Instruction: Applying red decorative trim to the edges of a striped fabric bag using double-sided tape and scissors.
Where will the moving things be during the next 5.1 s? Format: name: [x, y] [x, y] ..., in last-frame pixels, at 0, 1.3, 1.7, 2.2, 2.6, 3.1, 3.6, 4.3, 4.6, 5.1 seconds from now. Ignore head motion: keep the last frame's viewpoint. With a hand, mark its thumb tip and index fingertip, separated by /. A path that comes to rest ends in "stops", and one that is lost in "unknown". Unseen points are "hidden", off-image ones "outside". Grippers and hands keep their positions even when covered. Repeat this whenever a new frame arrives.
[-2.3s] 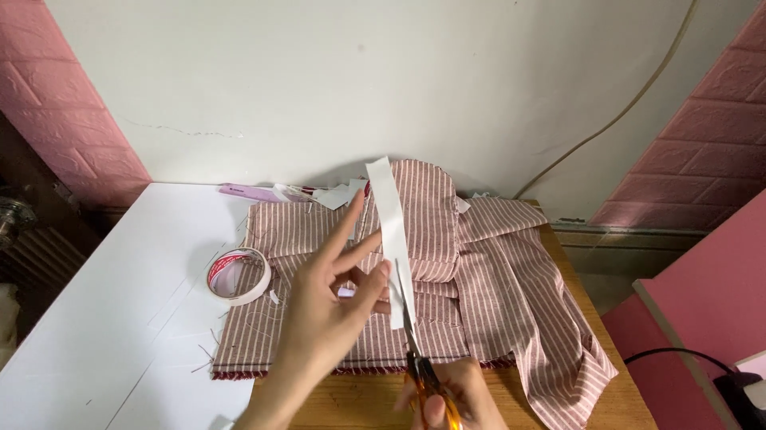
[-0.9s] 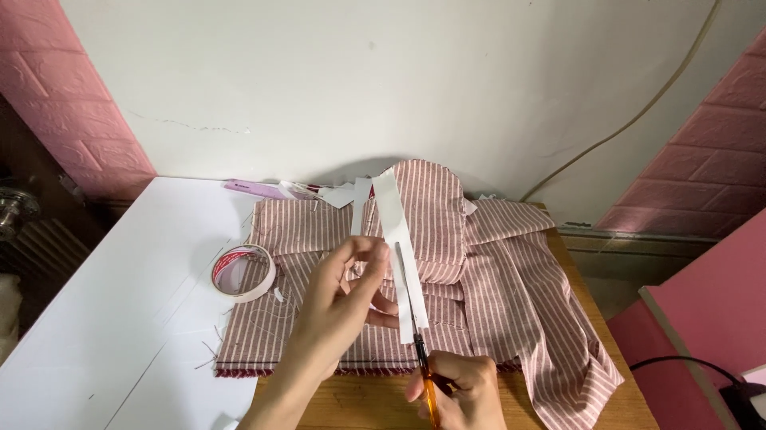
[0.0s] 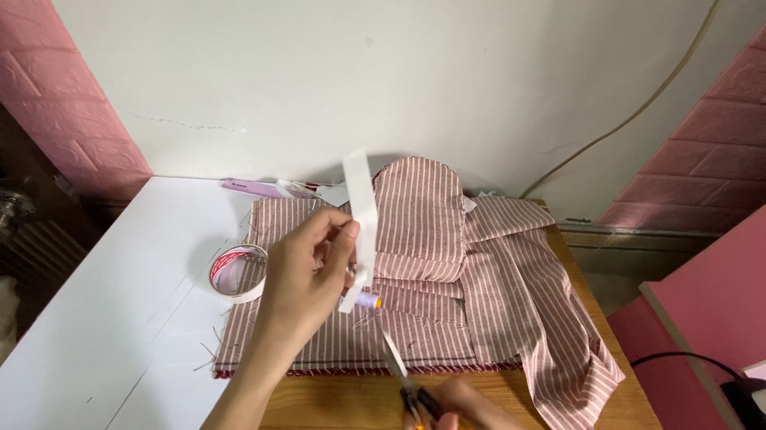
orange-handled scissors: [406, 385] [414, 333] [420, 326] [426, 323] [429, 319] [425, 332] [434, 349] [409, 346] [417, 349] [424, 335]
white double-sided tape strip: [364, 227] [408, 269] [408, 264] [414, 263] [414, 262] [413, 271] [409, 270] [403, 275] [402, 282] [427, 302]
left hand: [356, 236]/[360, 244] [403, 292]/[404, 300] [392, 288]/[399, 292] [403, 282]/[403, 292] [388, 298]/[401, 294] [372, 257]/[379, 252] [385, 259]/[389, 265] [395, 277]/[394, 279] [391, 277]/[392, 287] [413, 297]/[411, 312]
right hand: [428, 403]/[414, 422] [402, 366]/[400, 381] [414, 360]/[411, 382] [425, 355]/[417, 376] [422, 351]/[427, 378] [422, 364]/[414, 379] [468, 402]/[423, 388] [417, 385]/[385, 393] [430, 391]/[389, 397] [421, 374]/[421, 388]

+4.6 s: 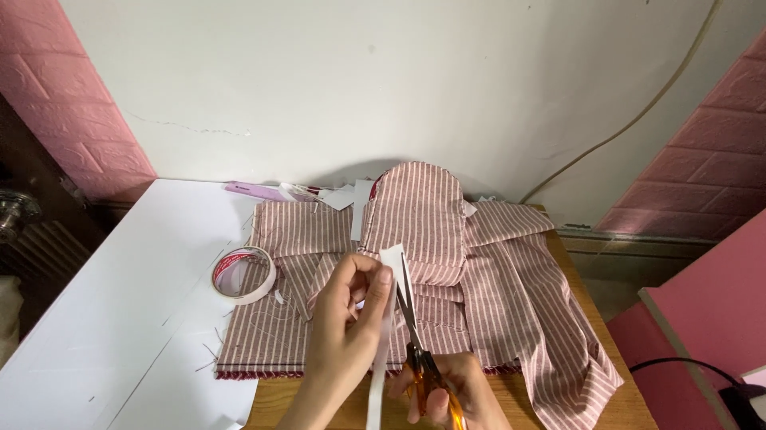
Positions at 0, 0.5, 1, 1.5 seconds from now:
orange-handled scissors: [418, 351] [425, 337] [427, 329] [437, 315]
white double-sided tape strip: [403, 284] [428, 305] [428, 299] [437, 276]
left hand: [392, 280]/[393, 289] [414, 299]/[412, 315] [414, 303]/[412, 306] [333, 343]/[341, 324]
right hand: [431, 392]/[389, 398] [422, 375]/[421, 390] [415, 365]/[419, 385] [430, 352]/[418, 358]

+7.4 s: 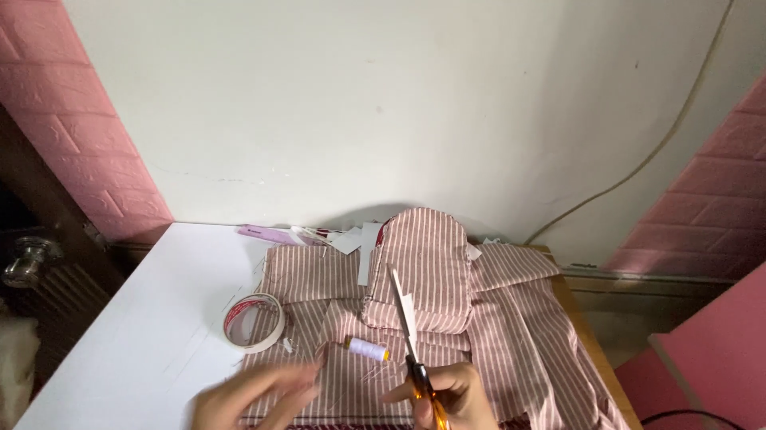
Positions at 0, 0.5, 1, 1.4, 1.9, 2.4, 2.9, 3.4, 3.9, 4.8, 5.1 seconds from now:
orange-handled scissors: [414, 361] [463, 353] [437, 411] [437, 417] stops
white double-sided tape strip: [408, 317] [437, 336] [342, 313] [428, 369] [545, 221] [496, 234] [468, 236] [526, 232] [509, 245] [531, 239] [498, 232]
pink striped fabric bag: [419, 270] [419, 270] [419, 270] [419, 270] [421, 268] [420, 264] [416, 265] [418, 250] [391, 267] [409, 259] [394, 254]
red trim ribbon: [381, 235] [381, 235] [381, 235] [381, 235] [382, 236] [382, 232] [378, 232] [384, 231] [391, 230] [426, 218] [399, 216]
left hand: [315, 399]/[319, 373] [424, 363]/[425, 358] [345, 319]/[339, 286] [428, 390]/[421, 309] [426, 306]/[432, 302] [429, 304]/[436, 303] [426, 300]/[429, 305] [391, 262]/[372, 236] [353, 247]/[352, 237] [382, 283]/[387, 275] [383, 314]/[367, 281]
right hand: [413, 399]/[394, 402] [524, 356]/[429, 370] outside/[469, 391] [430, 355]/[425, 356] [475, 261]/[536, 216] [445, 295]/[498, 226] [459, 315]/[471, 246] [454, 270]/[532, 225] [431, 302]/[525, 242] [435, 277]/[530, 230] [412, 275]/[498, 224]

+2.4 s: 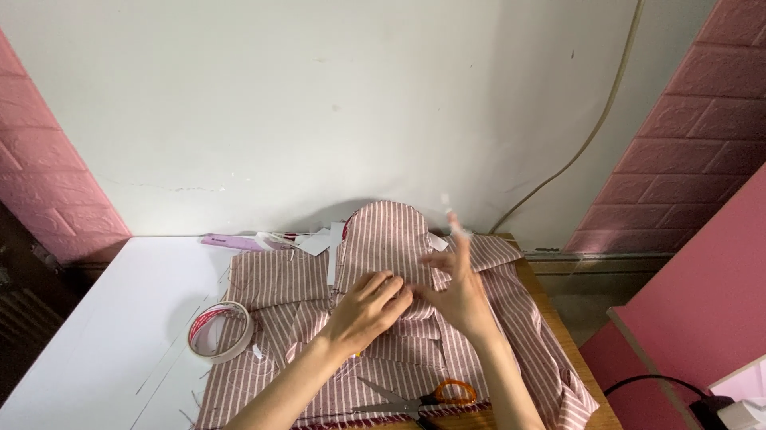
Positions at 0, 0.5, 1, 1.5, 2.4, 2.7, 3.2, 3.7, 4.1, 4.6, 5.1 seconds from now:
white double-sided tape strip: [455, 222] [430, 227] [484, 219] [465, 231] [482, 223] [452, 219] [443, 222] [406, 167] [397, 184] [450, 201] [476, 207]
pink striped fabric bag: [385, 258] [382, 259] [383, 245] [356, 263] [371, 252] [356, 248] [352, 260] [356, 265] [355, 268] [370, 272] [391, 263]
red trim ribbon: [346, 229] [342, 229] [348, 228] [353, 226] [384, 211] [360, 211] [361, 207] [367, 208] [372, 232] [384, 244] [393, 241]
left hand: [398, 297]/[405, 296] [395, 294]/[399, 298] [357, 258]/[338, 234] [318, 246]/[318, 237] [348, 279]/[351, 270] [352, 311]/[334, 279] [341, 306]/[338, 293] [332, 297]/[318, 289] [355, 280]/[348, 263] [362, 305]/[357, 271] [395, 318]/[374, 267]
right hand: [412, 286]/[456, 215] [427, 304]/[432, 236] [419, 261]/[489, 212] [396, 293]/[480, 227] [396, 267]/[482, 214] [374, 267]/[451, 211] [365, 274]/[443, 212] [355, 253]/[388, 198] [376, 262]/[402, 206] [374, 261]/[455, 186] [387, 251]/[482, 198]

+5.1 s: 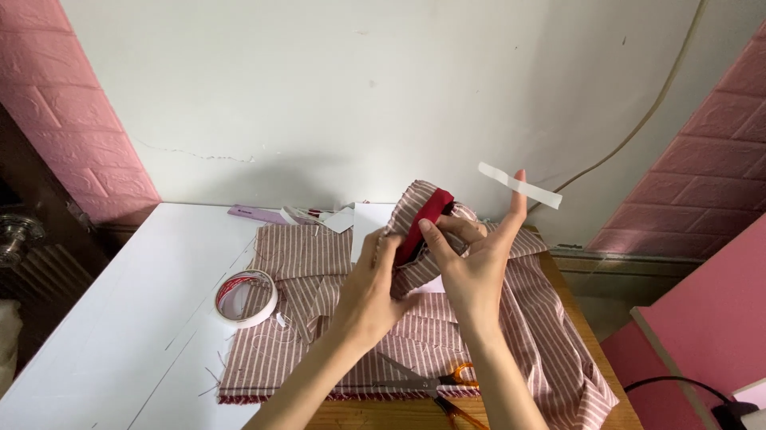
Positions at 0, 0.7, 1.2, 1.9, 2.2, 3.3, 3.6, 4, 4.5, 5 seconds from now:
white double-sided tape strip: [519, 186] [476, 227] [537, 198] [733, 230] [745, 185] [503, 241] [506, 241] [510, 251] [485, 268] [529, 230]
pink striped fabric bag: [425, 239] [385, 267] [345, 249] [327, 233] [330, 243] [336, 253] [334, 257] [338, 261] [338, 264] [340, 252]
red trim ribbon: [427, 217] [451, 266] [485, 221] [511, 271] [469, 312] [446, 310] [453, 311] [453, 339] [449, 349] [454, 294]
left hand: [422, 295]/[405, 243] [389, 319]/[407, 313] [335, 285]/[363, 274] [299, 263]/[343, 240] [326, 272]/[352, 256] [351, 295]/[350, 254] [337, 305]/[340, 256] [328, 328]/[337, 335] [321, 340]/[335, 325] [333, 312]/[353, 289]
right hand: [423, 226]/[526, 177] [446, 227]/[485, 238] [497, 225]/[535, 183] [621, 215]/[726, 232] [640, 214]/[742, 187] [467, 325]/[512, 232] [479, 320]/[506, 233] [491, 338]/[507, 248] [476, 350]/[484, 265] [498, 303]/[524, 228]

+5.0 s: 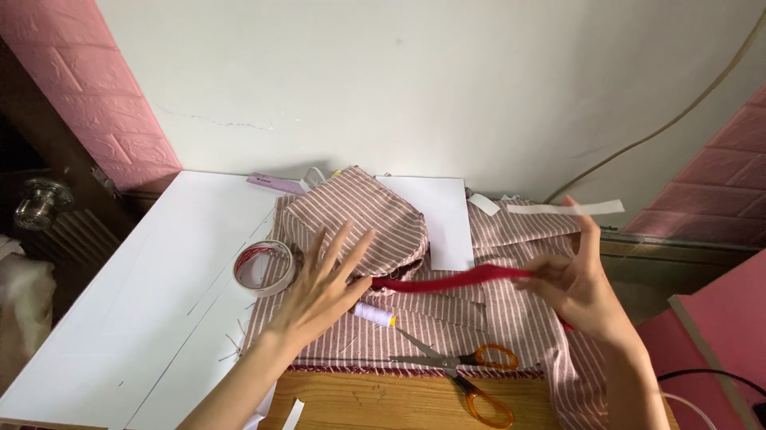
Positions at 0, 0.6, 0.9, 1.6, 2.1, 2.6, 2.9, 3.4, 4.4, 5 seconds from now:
white double-sided tape strip: [567, 209] [562, 186] [590, 149] [647, 76] [500, 170] [504, 149] [496, 158] [511, 175] [531, 105] [509, 112]
pink striped fabric bag: [359, 227] [354, 222] [354, 221] [403, 244] [426, 252] [430, 258] [428, 256] [424, 252] [444, 197] [437, 202]
red trim ribbon: [479, 275] [488, 242] [484, 204] [459, 174] [457, 156] [462, 164] [459, 176] [464, 159] [475, 113] [453, 151]
left hand: [350, 288]/[372, 265] [354, 282]/[359, 276] [360, 248]/[362, 249] [373, 215]/[377, 205] [414, 228]/[409, 212] [420, 248]/[419, 234] [424, 249]/[424, 233] [423, 229]/[420, 231] [438, 165]/[438, 162] [447, 186]/[440, 189]
right hand: [527, 287]/[562, 207] [508, 247]/[558, 183] [524, 208]/[593, 141] [525, 139]/[627, 67] [431, 230]/[489, 191] [447, 212]/[496, 164] [458, 229]/[486, 200] [446, 235]/[493, 187] [465, 158]/[515, 117] [464, 177]/[494, 131]

